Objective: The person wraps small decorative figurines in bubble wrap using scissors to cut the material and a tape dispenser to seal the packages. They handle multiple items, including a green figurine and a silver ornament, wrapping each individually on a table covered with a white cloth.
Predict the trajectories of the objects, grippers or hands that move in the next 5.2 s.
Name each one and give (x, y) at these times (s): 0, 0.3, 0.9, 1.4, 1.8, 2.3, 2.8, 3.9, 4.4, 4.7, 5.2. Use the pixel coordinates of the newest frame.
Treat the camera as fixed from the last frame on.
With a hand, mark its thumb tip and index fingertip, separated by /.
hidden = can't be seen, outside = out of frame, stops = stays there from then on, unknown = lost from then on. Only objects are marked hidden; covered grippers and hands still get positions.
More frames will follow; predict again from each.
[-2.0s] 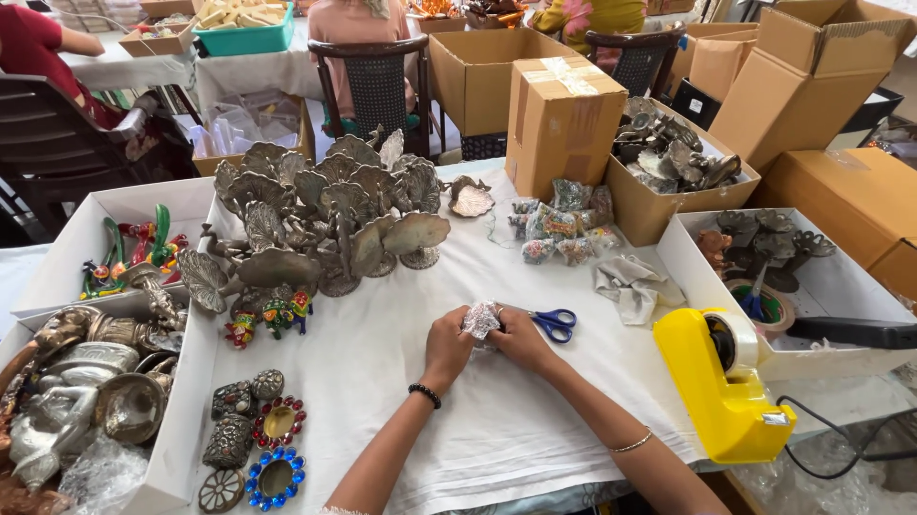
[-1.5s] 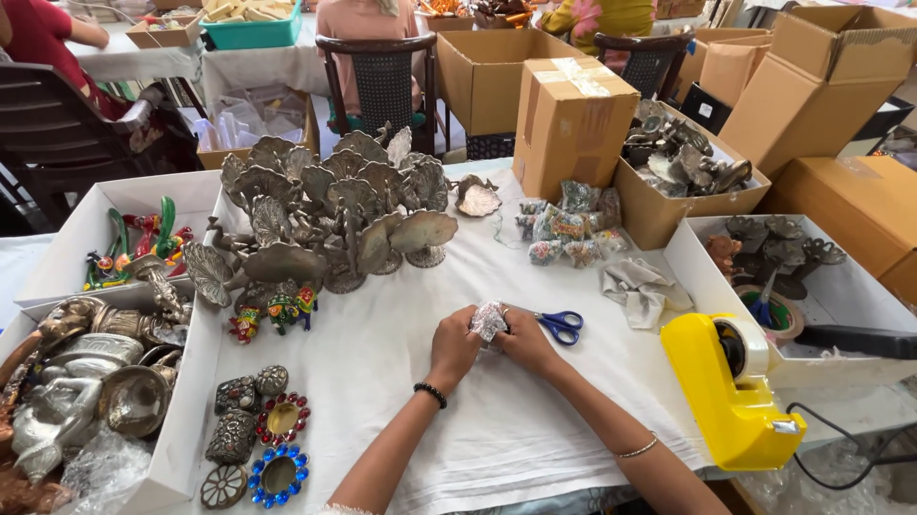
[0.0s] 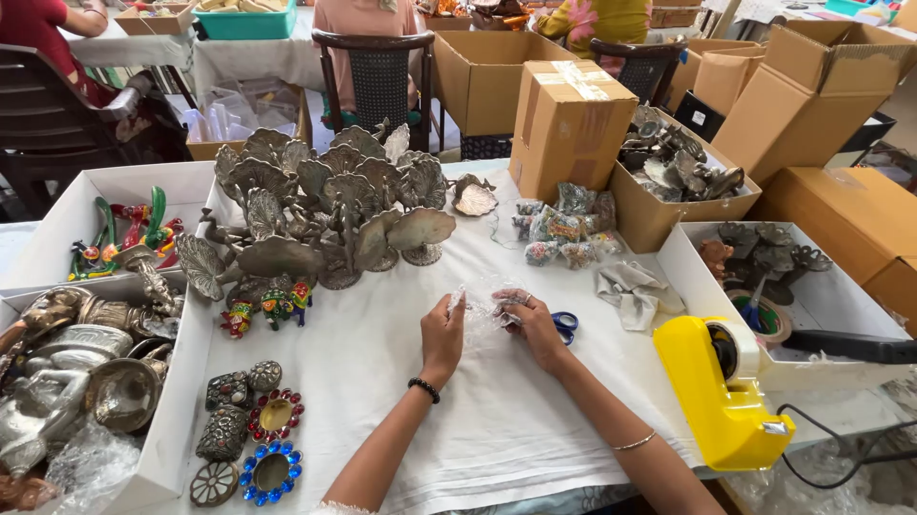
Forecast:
clear bubble wrap piece: (480, 309) (463, 306) (468, 310) (477, 306) (465, 319) (471, 306) (466, 304) (474, 339) (440, 328) (444, 313) (437, 318)
green painted elephant figurine: (277, 303) (277, 303) (277, 303) (277, 303) (277, 303) (277, 303) (277, 303) (277, 303) (277, 303) (277, 303) (276, 284)
left hand: (464, 294)/(462, 314) (437, 286)/(434, 290) (453, 311)/(433, 292) (453, 323)/(455, 301) (462, 336)/(445, 291) (408, 326)/(431, 315) (441, 310)/(446, 305) (476, 343)/(471, 309) (460, 329)/(450, 304) (460, 331)/(447, 300) (455, 322)/(437, 290)
right hand: (507, 306)/(495, 297) (497, 306)/(483, 299) (486, 306)/(491, 298) (504, 293)/(500, 289) (506, 300)/(511, 279) (518, 297)/(514, 293) (502, 308)/(497, 300) (487, 327)/(490, 288) (439, 328)/(431, 309) (296, 312)/(281, 292) (280, 299)/(269, 293)

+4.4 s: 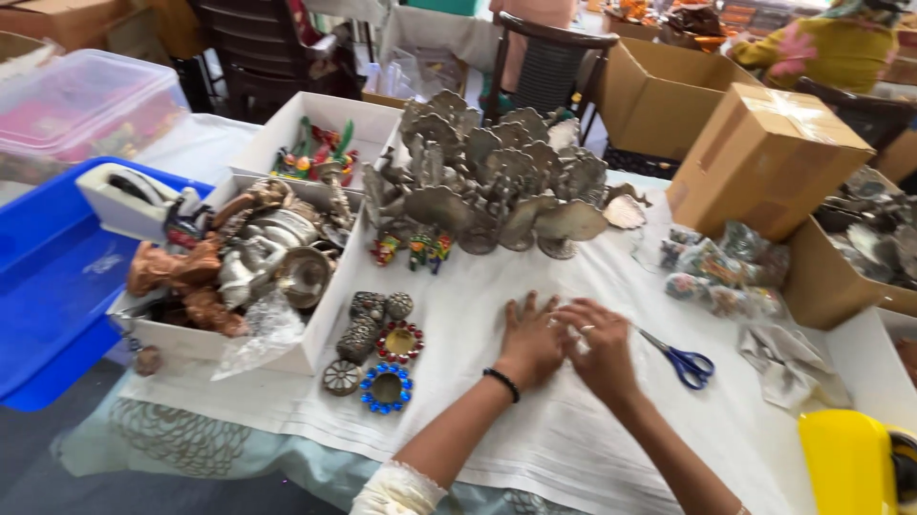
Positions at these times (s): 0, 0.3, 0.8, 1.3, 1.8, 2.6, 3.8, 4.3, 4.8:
clear bubble wrap piece: (552, 332) (557, 318) (552, 321) (577, 322) (591, 337) (587, 394) (590, 392) (593, 365) (582, 355)
green painted elephant figurine: (420, 250) (420, 250) (420, 237) (474, 259) (636, 292) (583, 355) (596, 352) (593, 352) (588, 352)
left hand: (574, 340)/(568, 312) (567, 341)/(563, 307) (569, 331)/(560, 294) (575, 345)/(601, 331) (593, 350)/(584, 346) (576, 398)/(582, 321) (596, 374)/(591, 338) (588, 375)/(593, 359) (584, 368)/(581, 360)
right hand: (564, 332)/(563, 310) (436, 269)/(430, 247) (420, 253)/(413, 244) (497, 267)/(496, 256) (656, 310)/(644, 307) (601, 355)/(591, 345) (628, 421)/(610, 397) (611, 385)/(608, 377) (603, 370)/(605, 359)

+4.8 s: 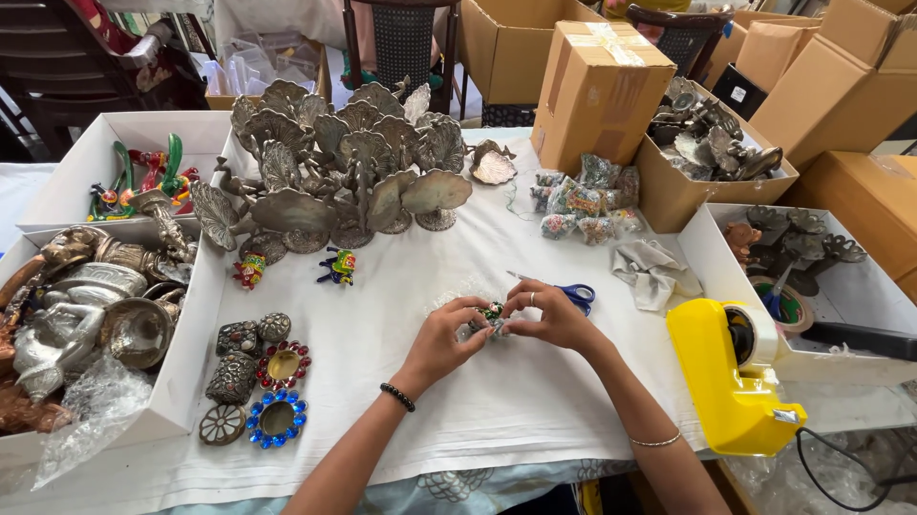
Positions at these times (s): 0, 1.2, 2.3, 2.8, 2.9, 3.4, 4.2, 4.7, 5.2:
clear bubble wrap piece: (484, 322) (499, 347) (476, 319) (489, 334) (489, 334) (490, 332) (492, 336) (482, 331) (476, 329)
left hand: (488, 334)/(484, 328) (478, 370)/(476, 364) (481, 348)/(472, 337) (475, 337)/(462, 335) (475, 334)/(465, 329) (463, 338)/(482, 331) (467, 342)/(479, 334) (462, 344)/(476, 329) (447, 314)/(451, 318)
right hand: (507, 330)/(507, 319) (506, 320)/(491, 302) (510, 332)/(511, 325) (501, 326)/(506, 322) (499, 326)/(506, 323) (501, 322)/(507, 320) (504, 327)/(502, 325) (505, 333)/(492, 330) (505, 333)/(492, 332)

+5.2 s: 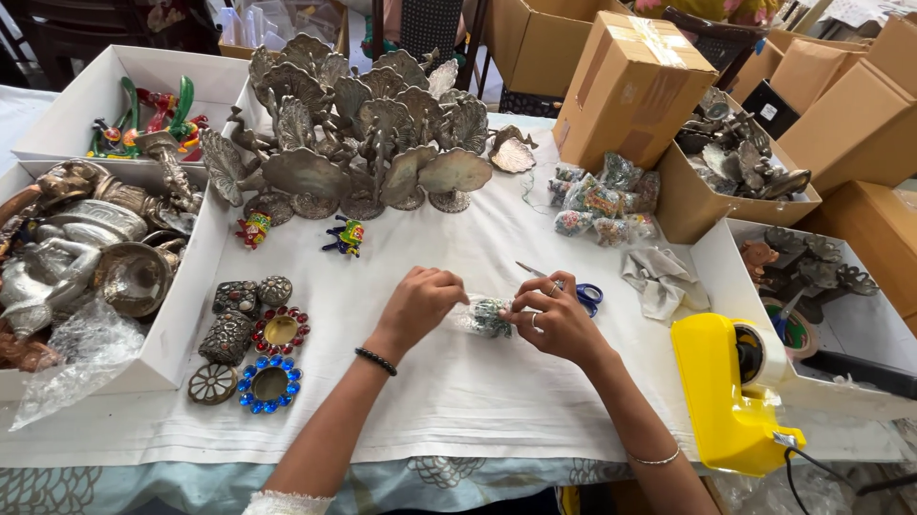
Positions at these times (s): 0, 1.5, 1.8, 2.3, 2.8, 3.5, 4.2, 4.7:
clear bubble wrap piece: (486, 316) (505, 315) (506, 314) (505, 313) (504, 314) (508, 314) (506, 313) (502, 309)
strip of clear tape: hidden hidden (762, 397) (780, 410) (776, 429) (785, 447) (788, 451) (777, 449)
left hand: (458, 298)/(462, 302) (481, 326)/(488, 315) stops
right hand: (514, 324)/(502, 321) (778, 414)/(781, 423) (769, 414)/(777, 409) (801, 425)/(829, 423) (801, 445)/(828, 449) (806, 461)/(833, 469) (794, 462)/(814, 470) (757, 444)/(780, 453)

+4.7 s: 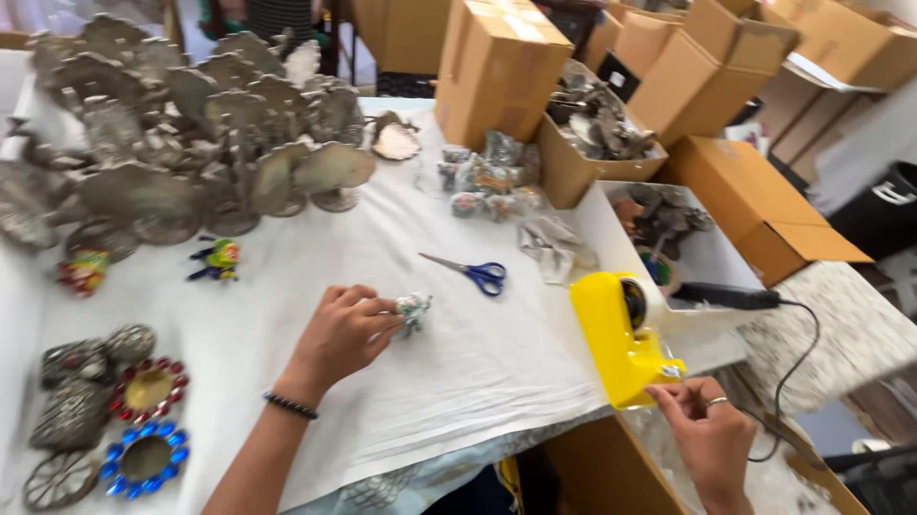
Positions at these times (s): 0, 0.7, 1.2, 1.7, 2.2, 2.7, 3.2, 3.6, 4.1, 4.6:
strip of clear tape: (668, 389) (433, 322) (425, 329) hidden hidden hidden hidden hidden hidden hidden
left hand: (390, 331)/(395, 323) (398, 331)/(404, 302) (399, 339)/(413, 316) (407, 359)/(397, 347) (406, 343)/(406, 324) (400, 353)/(392, 325) (380, 323)/(380, 307) (379, 331)/(391, 323) (388, 345)/(396, 339) (388, 347)/(394, 343)
right hand: (652, 389)/(670, 392) (472, 317)/(454, 322) (488, 331)/(462, 324) (436, 251)/(422, 256) (451, 263)/(433, 285) (449, 264)/(429, 293) (440, 282)/(435, 308) (452, 322)/(436, 323) (438, 323)/(434, 318) (439, 354)/(436, 347)

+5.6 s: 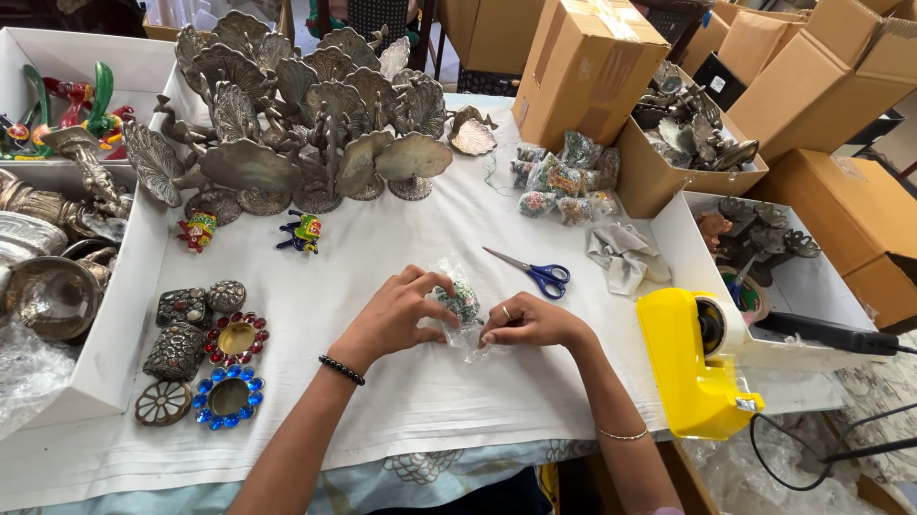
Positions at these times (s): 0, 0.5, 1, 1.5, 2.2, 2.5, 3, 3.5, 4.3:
clear bubble wrap piece: (460, 309) (463, 303) (458, 301) (464, 302) (462, 303) (460, 300) (459, 294) (459, 294) (449, 282)
left hand: (440, 342)/(455, 326) (455, 335)/(459, 327) (458, 336)/(459, 327) (455, 340)/(460, 333) (459, 336)/(465, 326) (464, 334)/(463, 324) (461, 330)/(459, 321) (459, 315)/(462, 311) (455, 312)/(462, 302)
right hand: (488, 341)/(482, 343) (488, 337)/(475, 341) (500, 365)/(492, 348) (491, 326)/(489, 321) (485, 316)/(489, 317) (497, 341)/(489, 323) (480, 320)/(480, 314) (488, 340)/(476, 328) (469, 315)/(466, 303)

